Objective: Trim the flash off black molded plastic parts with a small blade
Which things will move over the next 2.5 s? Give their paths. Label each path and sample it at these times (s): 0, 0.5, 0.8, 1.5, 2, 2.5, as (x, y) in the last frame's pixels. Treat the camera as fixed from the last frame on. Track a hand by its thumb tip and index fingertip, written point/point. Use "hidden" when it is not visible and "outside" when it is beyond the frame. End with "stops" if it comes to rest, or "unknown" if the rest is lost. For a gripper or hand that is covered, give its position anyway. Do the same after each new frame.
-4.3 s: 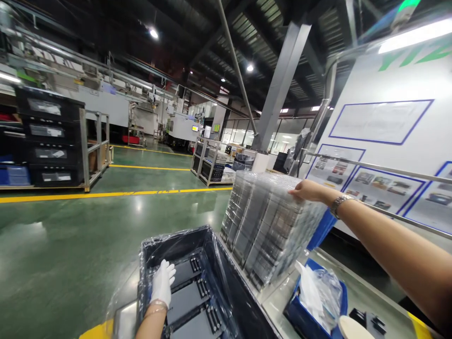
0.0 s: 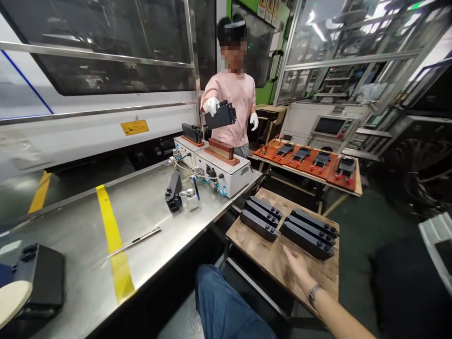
black molded plastic part: (258, 226) (253, 236) (237, 261) outside outside outside
small metal trimming blade: (136, 242) (136, 242) (136, 242) (143, 255) outside outside
right hand: (290, 250)/(292, 250) (260, 237)/(266, 240) unknown

